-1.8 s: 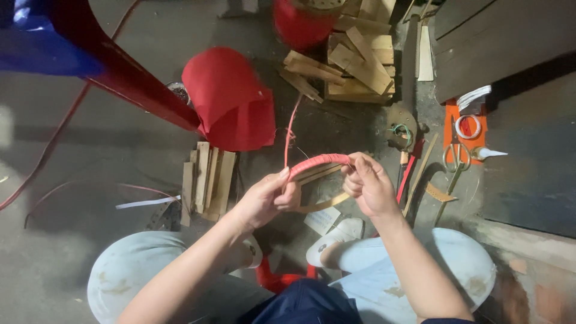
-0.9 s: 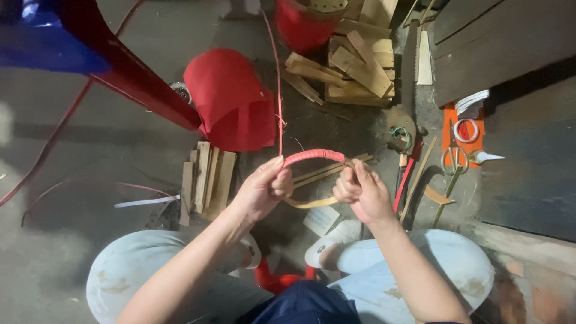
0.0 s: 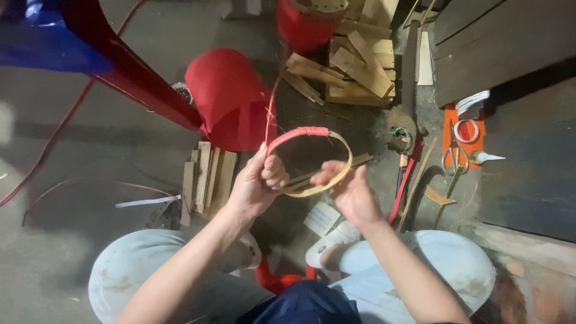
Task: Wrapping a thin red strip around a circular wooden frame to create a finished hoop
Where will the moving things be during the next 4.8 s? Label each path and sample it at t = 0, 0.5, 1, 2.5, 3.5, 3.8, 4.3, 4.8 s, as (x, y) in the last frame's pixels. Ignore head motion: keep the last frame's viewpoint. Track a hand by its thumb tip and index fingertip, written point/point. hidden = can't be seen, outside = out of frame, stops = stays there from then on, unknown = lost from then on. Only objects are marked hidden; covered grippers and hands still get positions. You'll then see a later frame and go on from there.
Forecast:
wooden hoop partly wrapped in red: (310, 162) (311, 168) (312, 163) (316, 163) (327, 199) (329, 206) (318, 193) (315, 172)
thin red strip: (269, 126) (271, 130) (267, 123) (270, 130) (313, 172) (317, 176) (312, 166) (308, 156)
left hand: (266, 144)/(266, 169) (268, 148)/(270, 170) (260, 143)/(265, 167) (267, 149)/(271, 173) (298, 171)/(298, 183) (304, 178)/(311, 182) (300, 172)/(301, 173) (297, 163)/(302, 159)
right hand: (367, 164)/(327, 169) (356, 178)/(337, 207) (356, 178)/(333, 202) (365, 170)/(348, 201) (314, 180)/(305, 179) (320, 186)/(311, 189) (338, 177)/(330, 179) (303, 185)/(296, 173)

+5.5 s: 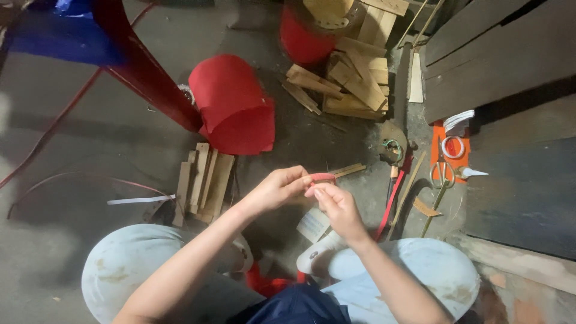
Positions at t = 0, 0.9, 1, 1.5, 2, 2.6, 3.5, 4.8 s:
wooden hoop partly wrapped in red: (315, 186) (303, 180) (305, 190) (316, 195) (316, 201) (318, 190) (307, 181) (318, 198)
thin red strip: (317, 178) (318, 190) (320, 188) (290, 156) (313, 178) (324, 180) (330, 179) (317, 175)
left hand: (315, 179)/(313, 188) (317, 208)/(307, 207) (320, 212)/(311, 214) (309, 176)/(309, 189) (302, 180)/(304, 189) (319, 184)/(326, 193) (321, 214)/(313, 209) (305, 178)/(307, 187)
right hand: (318, 190)/(306, 192) (324, 176)/(311, 179) (339, 163)/(318, 162) (320, 196)/(314, 180) (314, 192)/(313, 202) (326, 183)/(323, 199) (326, 186)/(318, 199) (318, 185)/(306, 187)

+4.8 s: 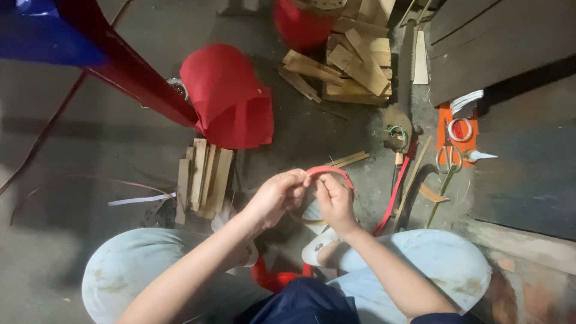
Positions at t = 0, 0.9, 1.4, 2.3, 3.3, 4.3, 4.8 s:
wooden hoop partly wrapped in red: (320, 194) (296, 156) (290, 181) (315, 197) (301, 162) (321, 191) (311, 178)
thin red strip: (319, 170) (323, 171) (346, 149) (313, 169) (323, 174) (289, 155) (272, 146)
left hand: (305, 175)/(308, 184) (310, 188)/(307, 188) (308, 191)/(308, 192) (302, 170)/(305, 178) (311, 190)/(308, 186) (316, 177)/(314, 196) (300, 159)/(299, 177)
right hand: (319, 181)/(308, 183) (322, 185)/(315, 190) (426, 150)/(379, 134) (312, 184)/(301, 179) (325, 190)/(315, 194) (318, 189)/(313, 167) (317, 175)/(309, 172)

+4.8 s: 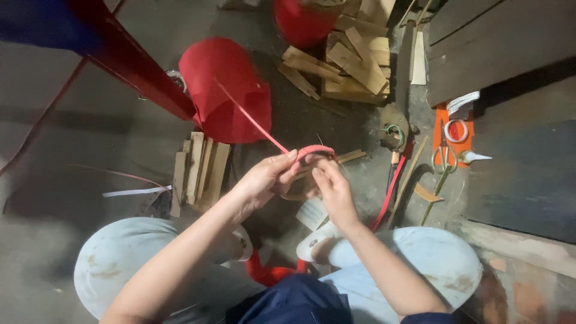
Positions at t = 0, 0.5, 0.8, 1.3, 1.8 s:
wooden hoop partly wrapped in red: (308, 171) (314, 178) (299, 160) (318, 199) (312, 196)
thin red strip: (270, 138) (282, 137) (276, 129) (286, 149) (312, 171)
left hand: (297, 152)/(297, 169) (309, 164)/(307, 180) (312, 170)/(312, 180) (316, 182)/(312, 198) (304, 166)/(300, 182)
right hand: (315, 169)/(307, 165) (307, 182)/(300, 181) (314, 182)/(309, 186) (307, 190)/(296, 179) (313, 188)/(303, 187)

